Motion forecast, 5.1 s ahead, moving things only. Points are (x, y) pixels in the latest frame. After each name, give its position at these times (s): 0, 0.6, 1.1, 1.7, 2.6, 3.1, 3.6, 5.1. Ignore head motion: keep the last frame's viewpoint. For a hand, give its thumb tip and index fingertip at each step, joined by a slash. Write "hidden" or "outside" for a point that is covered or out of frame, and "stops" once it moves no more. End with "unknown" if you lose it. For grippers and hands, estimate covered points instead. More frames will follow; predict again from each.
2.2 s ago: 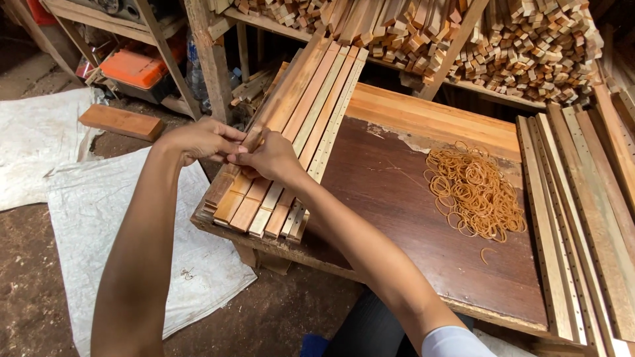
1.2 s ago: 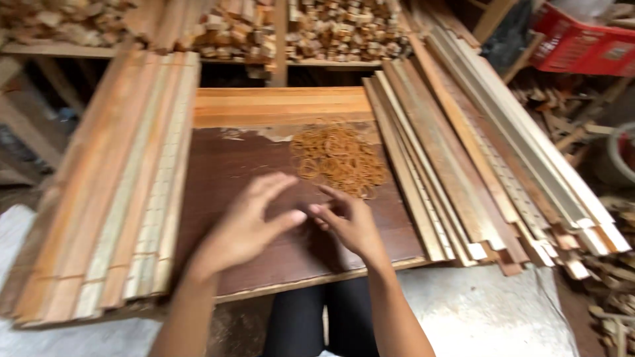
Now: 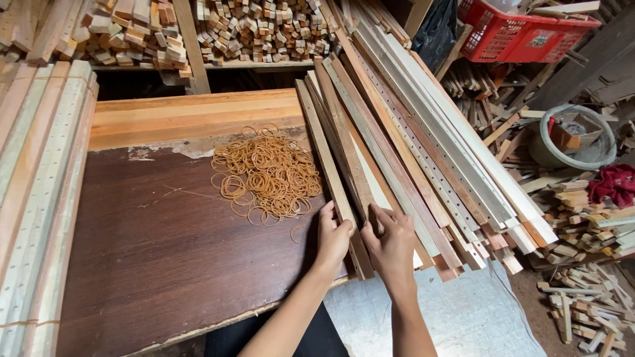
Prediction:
tan and brown wooden slat bundle: (337, 164) (328, 161) (313, 190) (206, 210) (67, 226) (90, 221) (100, 223) (100, 226)
left hand: (354, 228)/(336, 201) (353, 210)/(341, 201) (326, 257)/(309, 232) (108, 283)/(114, 264) (235, 204)/(226, 159) (253, 186)/(245, 176) (267, 190)/(248, 174) (254, 196)/(247, 187)
right hand: (368, 224)/(372, 204) (349, 242)/(355, 219) (301, 193)/(299, 196) (323, 144)/(324, 145) (300, 153)/(271, 162) (297, 148)/(277, 152) (292, 155)/(276, 160) (293, 156)/(298, 143)

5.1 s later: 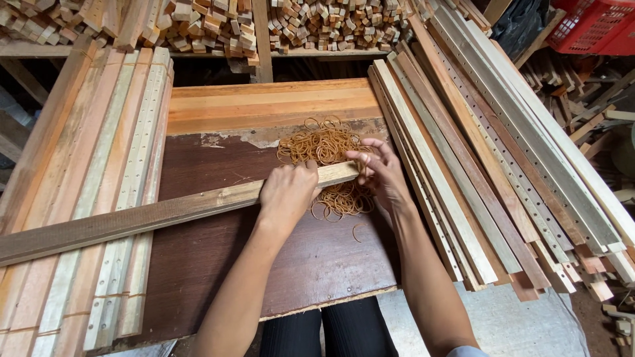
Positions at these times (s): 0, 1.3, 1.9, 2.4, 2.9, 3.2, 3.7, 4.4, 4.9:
tan and brown wooden slat bundle: (174, 210) (159, 221) (153, 229) (160, 150) (263, 116) (268, 117) (292, 117) (342, 162) (137, 201)
orange rubber band: (359, 167) (337, 187) (334, 201) (343, 212) (334, 236) (330, 239) (320, 256) (185, 207) outside
left hand: (313, 192)/(308, 183) (332, 206)/(313, 193) (334, 230)/(314, 202) (342, 219)/(319, 164) (316, 174)/(305, 158) (315, 179)/(301, 157) (329, 198)/(313, 178) (267, 204)/(273, 182) (39, 228)/(77, 210)
right hand: (359, 155)/(362, 140) (338, 181)/(334, 177) (332, 192)/(327, 196) (347, 198)/(339, 210) (339, 219)/(323, 223) (326, 249)/(319, 224) (325, 221)/(315, 200) (494, 115)/(480, 122) (341, 145)/(340, 155)

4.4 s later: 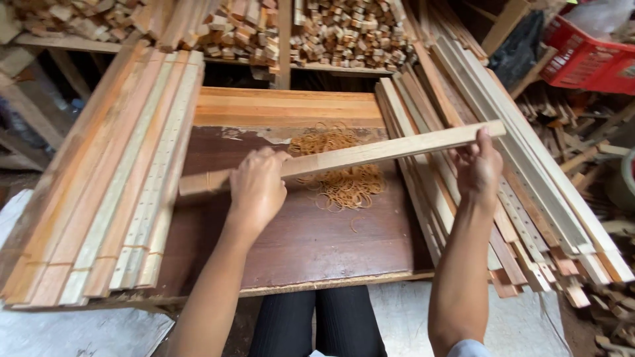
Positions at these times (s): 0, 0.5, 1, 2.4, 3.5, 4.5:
tan and brown wooden slat bundle: (347, 157) (172, 169) (173, 176) (198, 183) (193, 174) (175, 192)
orange rubber band: (209, 181) outside hidden hidden hidden hidden
orange rubber band: hidden hidden hidden (364, 156) (347, 182) (335, 195)
left hand: (279, 187)/(287, 168) (93, 180)/(123, 171) (311, 180)/(309, 139) (323, 190)/(311, 171) (330, 177)/(321, 148) (325, 213)/(310, 191)
right hand: (481, 125)/(471, 132) (348, 142)/(346, 152) (346, 148)/(343, 156) (365, 146)/(368, 146) (377, 212)/(377, 231) (329, 188)/(329, 187)

